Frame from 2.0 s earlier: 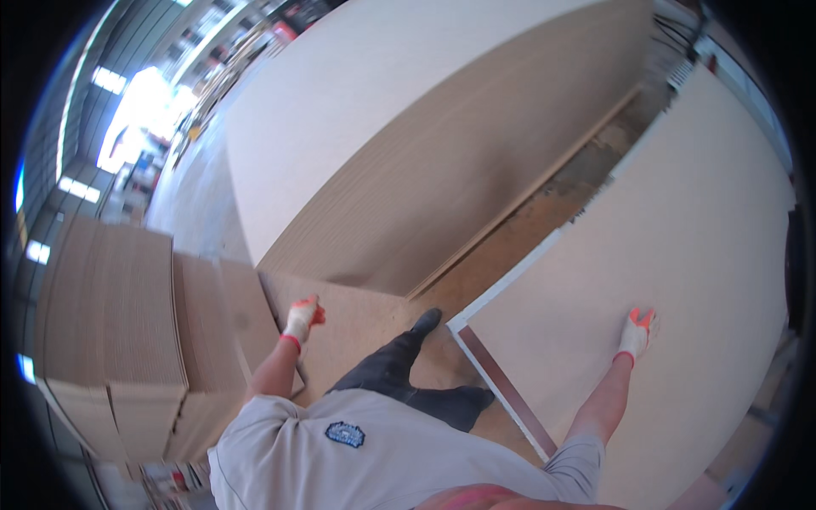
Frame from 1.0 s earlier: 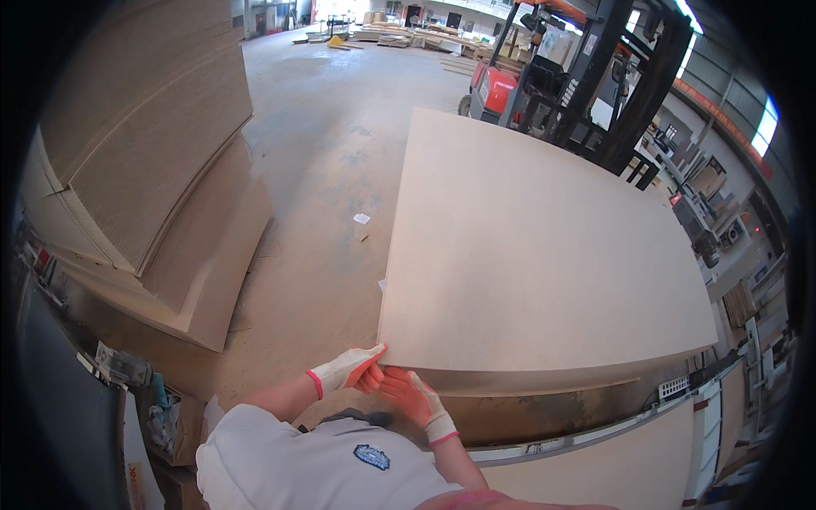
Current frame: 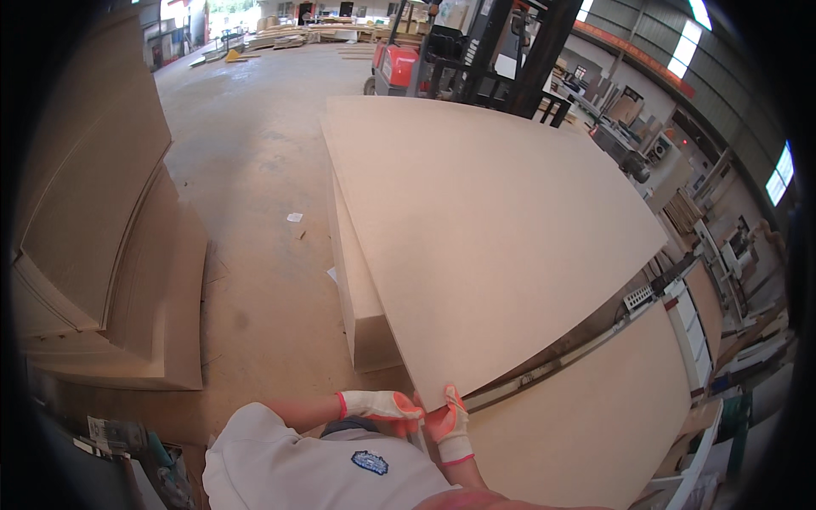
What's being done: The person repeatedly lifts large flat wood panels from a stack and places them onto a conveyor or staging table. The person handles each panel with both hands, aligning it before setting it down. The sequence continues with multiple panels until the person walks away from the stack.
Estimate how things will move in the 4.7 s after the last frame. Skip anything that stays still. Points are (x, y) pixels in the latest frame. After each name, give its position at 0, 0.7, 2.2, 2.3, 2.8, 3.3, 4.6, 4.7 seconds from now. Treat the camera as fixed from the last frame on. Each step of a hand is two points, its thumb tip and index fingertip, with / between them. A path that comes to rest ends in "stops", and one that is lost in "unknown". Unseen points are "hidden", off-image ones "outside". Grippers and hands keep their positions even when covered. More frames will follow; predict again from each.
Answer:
large tan wood panel: (491, 223) (559, 372) (608, 448) (623, 462) (624, 463) (611, 445) (614, 509) (614, 509)
left hand: (415, 410)/(409, 422) (285, 360)/(288, 353) (340, 338)/(362, 332) (363, 339)/(387, 339) (400, 393)/(387, 394) (495, 379)/(492, 360) (464, 392)/(460, 391) (414, 395)/(406, 395)
right hand: (452, 390)/(439, 382) outside outside outside outside (508, 482)/(516, 492) (534, 487)/(544, 492) (538, 485)/(547, 490)

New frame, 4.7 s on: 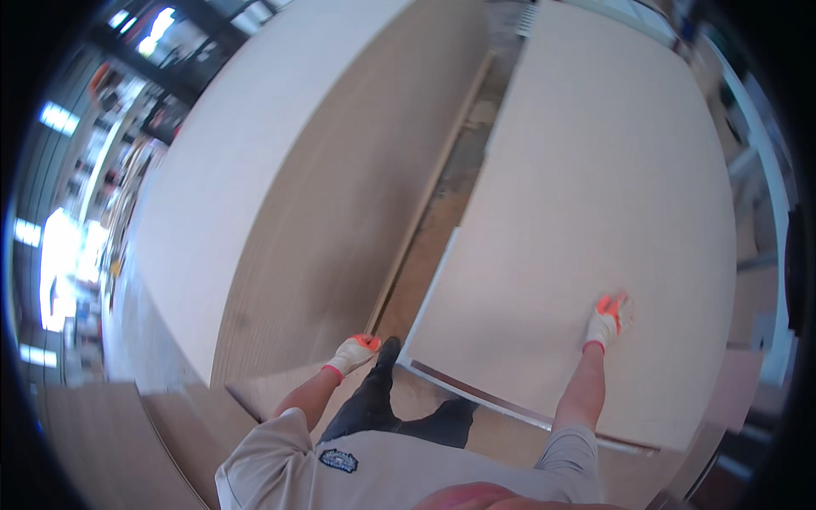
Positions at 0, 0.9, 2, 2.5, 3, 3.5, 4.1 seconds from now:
large tan wood panel: (223, 166) (223, 166) (267, 196) (315, 244) (294, 263) (329, 254) (592, 270)
left hand: (376, 340)/(374, 346) (215, 353)/(233, 381) (309, 411)/(324, 411) (243, 435)/(250, 423) (220, 424)/(228, 412) (179, 396)/(190, 379) (281, 381)/(306, 377)
right hand: (606, 298)/(623, 294) (446, 334)/(448, 335) (429, 396)/(428, 373) (624, 442)/(624, 414) (557, 452)/(552, 433) (506, 471)/(499, 461) (598, 491)/(591, 480)

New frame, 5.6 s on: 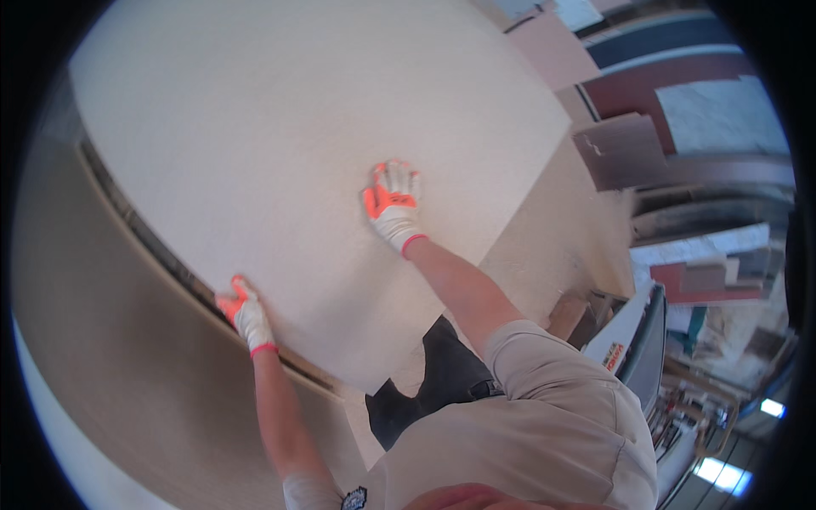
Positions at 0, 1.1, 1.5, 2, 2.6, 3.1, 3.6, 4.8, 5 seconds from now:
large tan wood panel: (306, 140) (133, 333) stops
large tan wood panel: hidden hidden hidden hidden outside hidden outside (345, 446) (396, 363)
left hand: (240, 279)/(232, 292) outside outside outside (374, 508)/(399, 496) outside/(377, 495) outside/(390, 500) outside outside/(376, 503)
right hand: (371, 191)/(382, 169) (363, 273)/(362, 251) (345, 497)/(345, 484) outside outside/(350, 505) outside (434, 196)/(437, 201) (515, 241)/(518, 246) (526, 211)/(527, 213)

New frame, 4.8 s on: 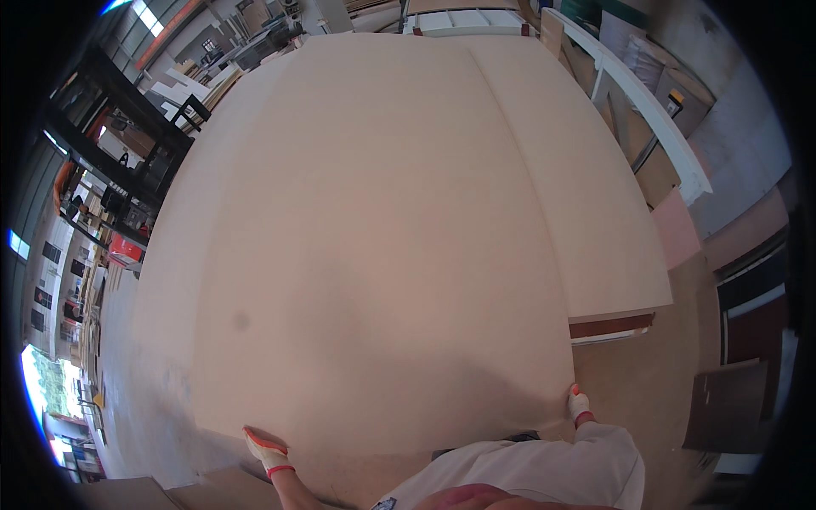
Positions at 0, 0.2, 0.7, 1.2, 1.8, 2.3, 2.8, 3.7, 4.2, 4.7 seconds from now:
large tan wood panel: (376, 229) (426, 202) (510, 183) (488, 174) (507, 168) (490, 169) (445, 192) stops
large tan wood panel: (172, 261) (172, 261) (172, 261) (172, 261) (172, 261) (172, 261) (172, 261) (221, 243) (205, 253) (256, 235)
left hand: (243, 429)/(248, 423) (271, 404)/(281, 394) (331, 380)/(342, 387) (383, 302)/(376, 304) (392, 241)/(374, 243) (395, 237)/(382, 245) (368, 353)/(366, 363) (259, 371)/(277, 385) (276, 355)/(299, 363) (367, 368)/(376, 376)
right hand: (571, 381)/(572, 395) (596, 361)/(598, 372) (541, 295)/(551, 284) (556, 300)/(567, 285) (549, 281)/(559, 268) (548, 277)/(557, 264) (554, 256)/(563, 246) (407, 334)/(408, 329) (277, 332)/(280, 348) (415, 288)/(411, 289)

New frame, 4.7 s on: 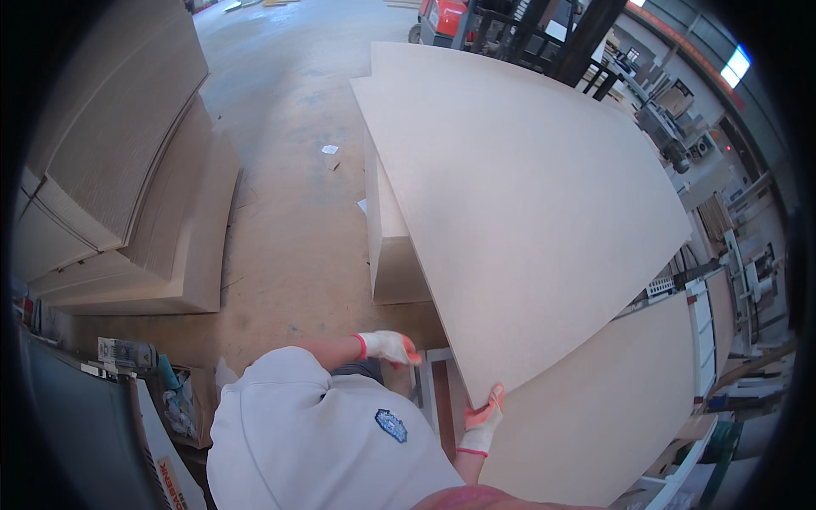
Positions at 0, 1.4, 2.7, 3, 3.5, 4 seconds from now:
large tan wood panel: (529, 210) (555, 281) (570, 426) (552, 439) (554, 433) outside
left hand: (420, 354)/(407, 357) (313, 196)/(332, 201) (405, 324)/(414, 335) (424, 344)/(424, 341) (439, 349)/(436, 350) (430, 332)/(426, 341)
right hand: (501, 389)/(496, 380) (415, 467)/(412, 450) (492, 473)/(501, 483) (510, 474)/(516, 484) (529, 474)/(535, 481) (531, 476)/(540, 481)

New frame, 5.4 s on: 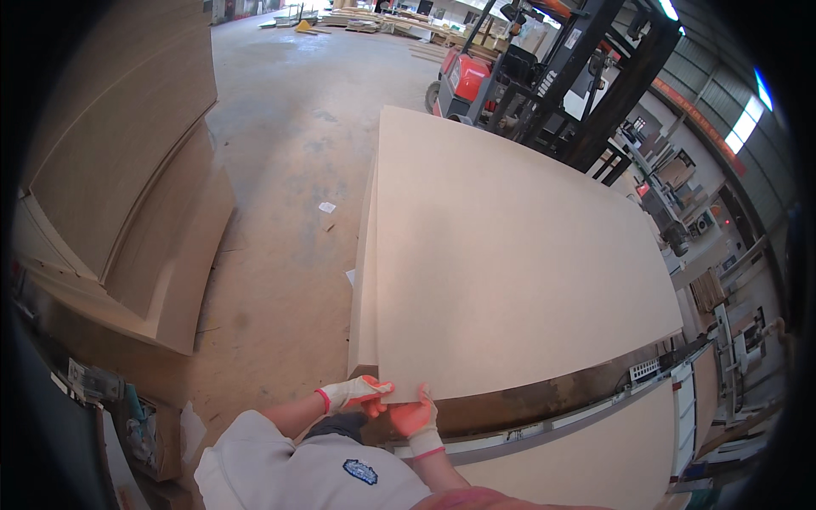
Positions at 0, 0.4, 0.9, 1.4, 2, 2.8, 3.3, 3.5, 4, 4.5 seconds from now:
large tan wood panel: (516, 249) (517, 286) (519, 387) (514, 408) (519, 407) (539, 503) outside outside stops
left hand: (393, 384)/(386, 402) (413, 458)/(397, 466) (301, 335)/(306, 341) (280, 356)/(281, 355) (290, 264)/(293, 258) (362, 411)/(375, 413) (383, 414)/(377, 421) (393, 433)/(396, 442) (414, 436)/(418, 448) (421, 444)/(418, 451)
right hand: (424, 383)/(409, 373) (453, 440)/(445, 427) outside outside outside outside outside outside outside outside

